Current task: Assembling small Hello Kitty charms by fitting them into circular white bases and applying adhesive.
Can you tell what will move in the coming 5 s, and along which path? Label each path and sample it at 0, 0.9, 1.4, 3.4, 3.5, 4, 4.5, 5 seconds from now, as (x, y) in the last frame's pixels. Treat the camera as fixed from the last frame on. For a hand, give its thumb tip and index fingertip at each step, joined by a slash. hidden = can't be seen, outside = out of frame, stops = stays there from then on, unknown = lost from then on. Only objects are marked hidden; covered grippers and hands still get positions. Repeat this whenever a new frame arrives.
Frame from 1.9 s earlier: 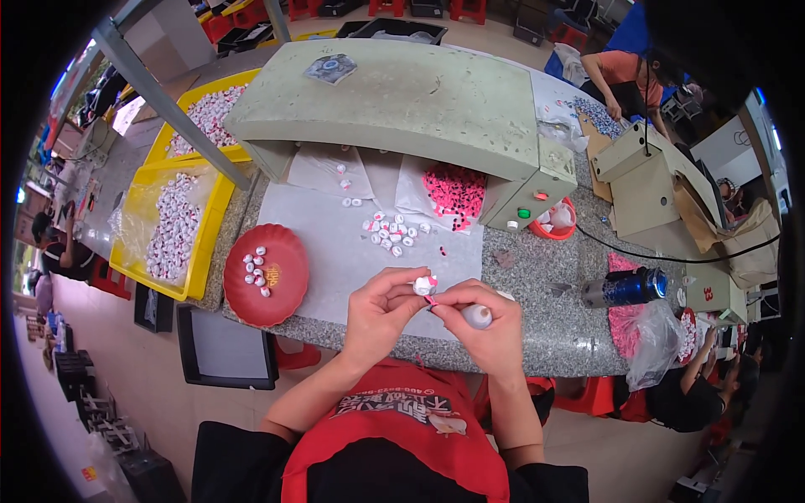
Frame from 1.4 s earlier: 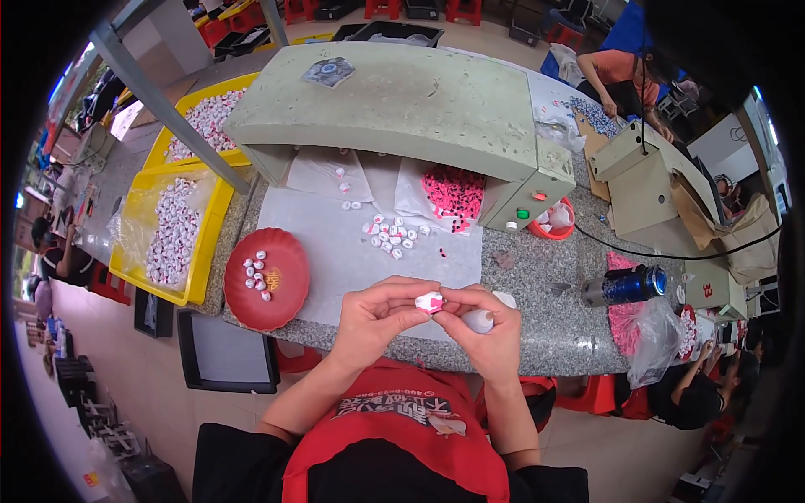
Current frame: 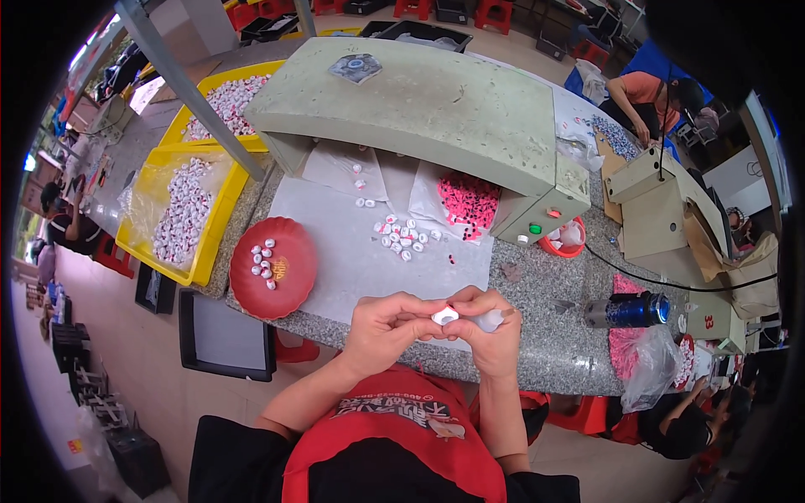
translucent squeeze glue bottle: (489, 319) (417, 297) (394, 299) (500, 372) (497, 372) (501, 374) (493, 376) (504, 382)
white Hello Kitty head charm: (445, 316) (378, 300) (339, 289) (280, 272) stops
left hand: (431, 327)/(437, 301) (374, 311)/(372, 293) (337, 297)/(336, 286) (438, 312)/(434, 284) (434, 311)/(432, 283) (433, 312)/(431, 282) (431, 315)/(431, 288) (431, 320)/(430, 282)
right hand: (443, 327)/(455, 306) (386, 305)/(389, 293) (370, 299)/(375, 285) (478, 362)/(500, 345) (473, 360)/(494, 344) (478, 362)/(495, 347) (470, 362)/(488, 347) (480, 367)/(499, 353)

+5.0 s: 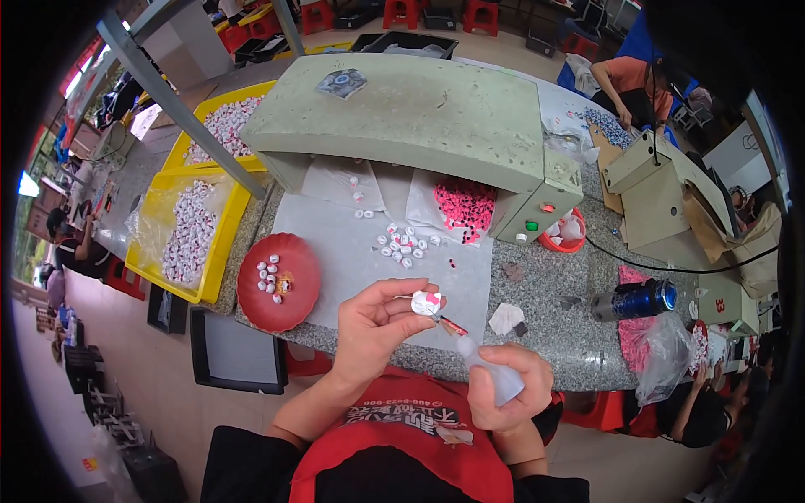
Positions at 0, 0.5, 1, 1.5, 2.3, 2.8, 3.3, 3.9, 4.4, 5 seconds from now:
translucent squeeze glue bottle: (497, 377) (503, 380) (504, 335) (461, 356) (490, 290) (467, 267) (489, 328) (489, 345) (489, 340) (492, 332)
white Hello Kitty head charm: (426, 303) (425, 304) (415, 298) (384, 303) (370, 301) (382, 302) (437, 309) (441, 323) (440, 321) (451, 318)
tiny pink sunglasses piece: (452, 263) (452, 263) (452, 263) (452, 263) (452, 263) (446, 263) (435, 317) (446, 329) (446, 324) (448, 314)
left hand: (425, 320)/(421, 283) (427, 324)/(424, 286) (416, 314)/(413, 277) (384, 314)/(373, 280) (374, 309)/(363, 281) (379, 315)/(370, 280) (429, 324)/(435, 296) (432, 335)/(445, 311) (435, 328)/(444, 309) (439, 332)/(434, 291)
right hand: (473, 364)/(489, 348) (480, 366)/(496, 353) (490, 331)/(496, 310) (440, 350)/(448, 326) (485, 291)/(487, 282) (447, 268)/(450, 268) (447, 324)/(454, 317) (448, 337)/(456, 319) (449, 333)/(456, 319) (451, 331)/(458, 311)

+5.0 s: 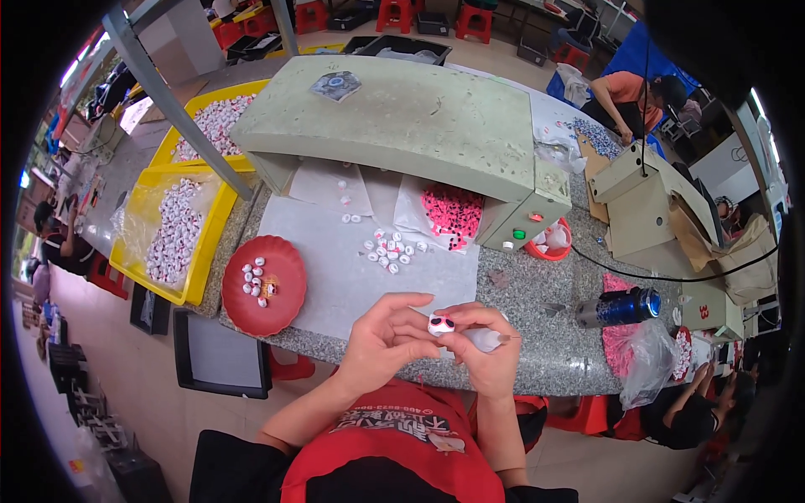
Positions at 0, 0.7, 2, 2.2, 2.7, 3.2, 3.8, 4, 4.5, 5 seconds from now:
translucent squeeze glue bottle: (484, 340) (448, 327) (475, 345) (490, 372) (514, 342) (488, 342) (484, 328) (473, 306) (476, 363) (469, 373)
white Hello Kitty head charm: (441, 324) (419, 323) (246, 264) stops
white Hello Kitty head charm: hidden hidden hidden hidden hidden hidden (437, 259) (416, 276) (403, 290) (406, 298)
left hand: (432, 340)/(427, 299) (401, 336)/(399, 316) (450, 209)/(450, 193) (455, 196)/(452, 181) (435, 180)/(435, 167) (450, 279)/(448, 276) (430, 255)/(436, 247) (412, 283)/(419, 256) (399, 307)/(398, 271) (406, 314)/(402, 277)
right hand: (443, 339)/(451, 319) (413, 328)/(416, 312) (454, 338)/(456, 336) (471, 363)/(473, 360) (494, 336)/(496, 332) (470, 338)/(472, 334) (468, 324)/(481, 307) (460, 312)/(480, 282) (451, 352)/(473, 331) (445, 361)/(468, 343)

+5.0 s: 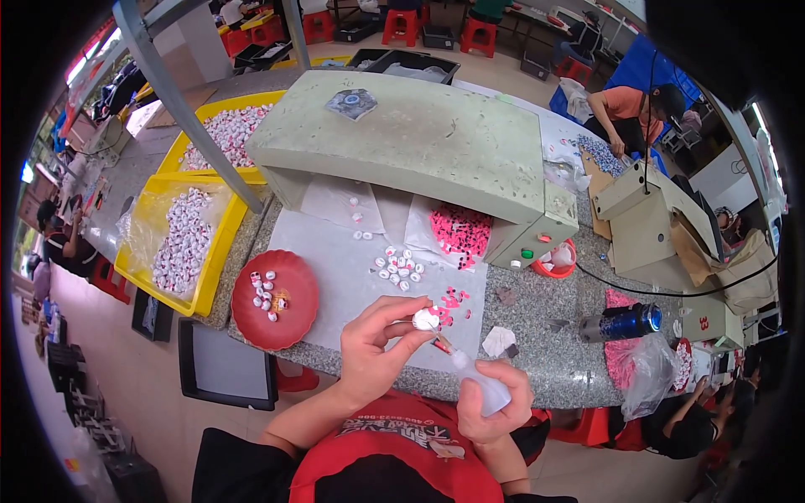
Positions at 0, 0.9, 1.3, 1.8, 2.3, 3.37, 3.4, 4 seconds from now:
translucent squeeze glue bottle: (485, 389) (494, 391) (501, 394) (507, 394) (507, 389) (505, 325) (507, 331) (499, 350)
white Hello Kitty head charm: (426, 319) (429, 323) (436, 327) (438, 325) (439, 328) (426, 322) (430, 322) (453, 330)
left hand: (425, 334)/(423, 299) (425, 339)/(429, 307) (432, 344)/(438, 308) (434, 342)/(440, 305) (440, 345)/(444, 310) (430, 339)/(431, 309) (432, 337)/(433, 307) (444, 344)/(456, 316)
right hand: (463, 377)/(485, 361) (471, 382)/(487, 367) (477, 384)/(496, 369) (485, 382)/(500, 369) (487, 378)/(502, 364) (469, 321)/(471, 314) (473, 327)/(475, 319) (461, 343)/(471, 333)

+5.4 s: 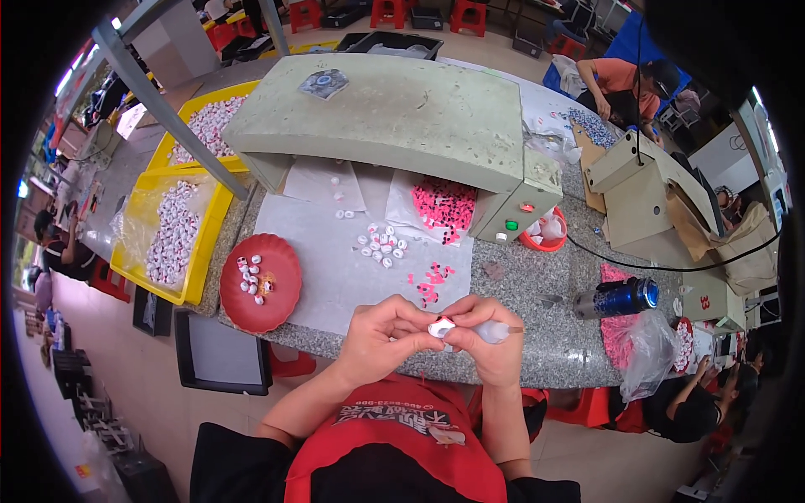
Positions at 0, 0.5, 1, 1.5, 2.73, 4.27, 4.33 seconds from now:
translucent squeeze glue bottle: (492, 332) (443, 323) (406, 314) (272, 220) (307, 310) (473, 351) (471, 351)
white Hello Kitty head charm: (441, 327) (403, 322) (265, 278) hidden hidden hidden hidden
left hand: (431, 342)/(434, 312) (393, 332)/(390, 314) (314, 280)/(306, 266) (515, 443)/(524, 431) (482, 313)/(480, 311) (414, 293)/(409, 261) (413, 294)/(409, 263)
right hand: (447, 337)/(456, 317) (404, 325)/(408, 312) (380, 312)/(389, 298) (258, 231)/(258, 205) (287, 340)/(274, 313) (454, 342)/(474, 323) (453, 341)/(473, 323)

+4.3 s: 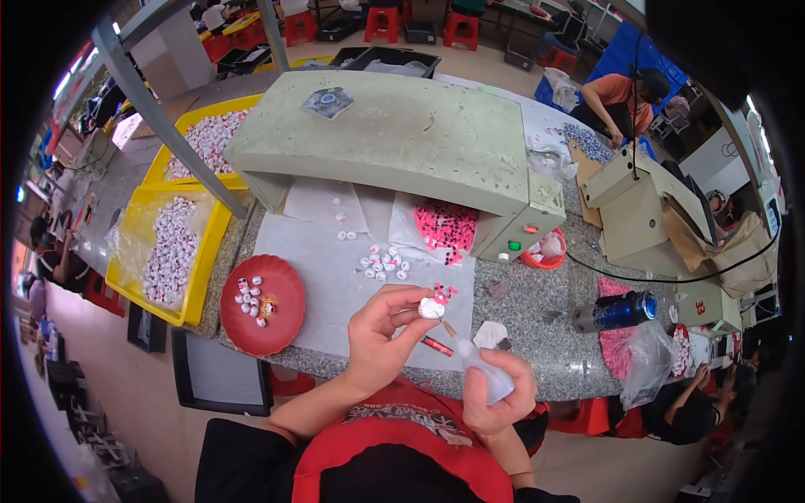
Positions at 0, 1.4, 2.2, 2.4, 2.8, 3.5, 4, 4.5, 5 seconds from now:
translucent squeeze glue bottle: (489, 376) (487, 379) (477, 306) (450, 315) (463, 304) (465, 330) (468, 337) (468, 335) (465, 330)
white Hello Kitty head charm: (431, 308) (425, 311) (399, 292) (402, 294) (402, 297) (420, 314) (424, 317) (426, 319) (420, 331)
tiny pink sunglasses piece: hidden hidden hidden hidden (441, 304) (427, 317) (429, 322) (427, 321) hidden
left hand: (429, 322)/(425, 292) (420, 331)/(417, 297) (398, 306)/(393, 279) (401, 308)/(396, 282) (402, 312)/(395, 288) (412, 325)/(419, 301) (417, 326)/(426, 306) (413, 328)/(416, 303) (415, 344)/(411, 322)
right hand: (471, 367)/(491, 350) (469, 367)/(484, 353) (467, 309)/(470, 295) (444, 319)/(452, 312) (441, 305)/(444, 300) (426, 327)/(435, 309) (433, 331)/(436, 316) (427, 335)/(438, 316) (428, 334)/(433, 323)

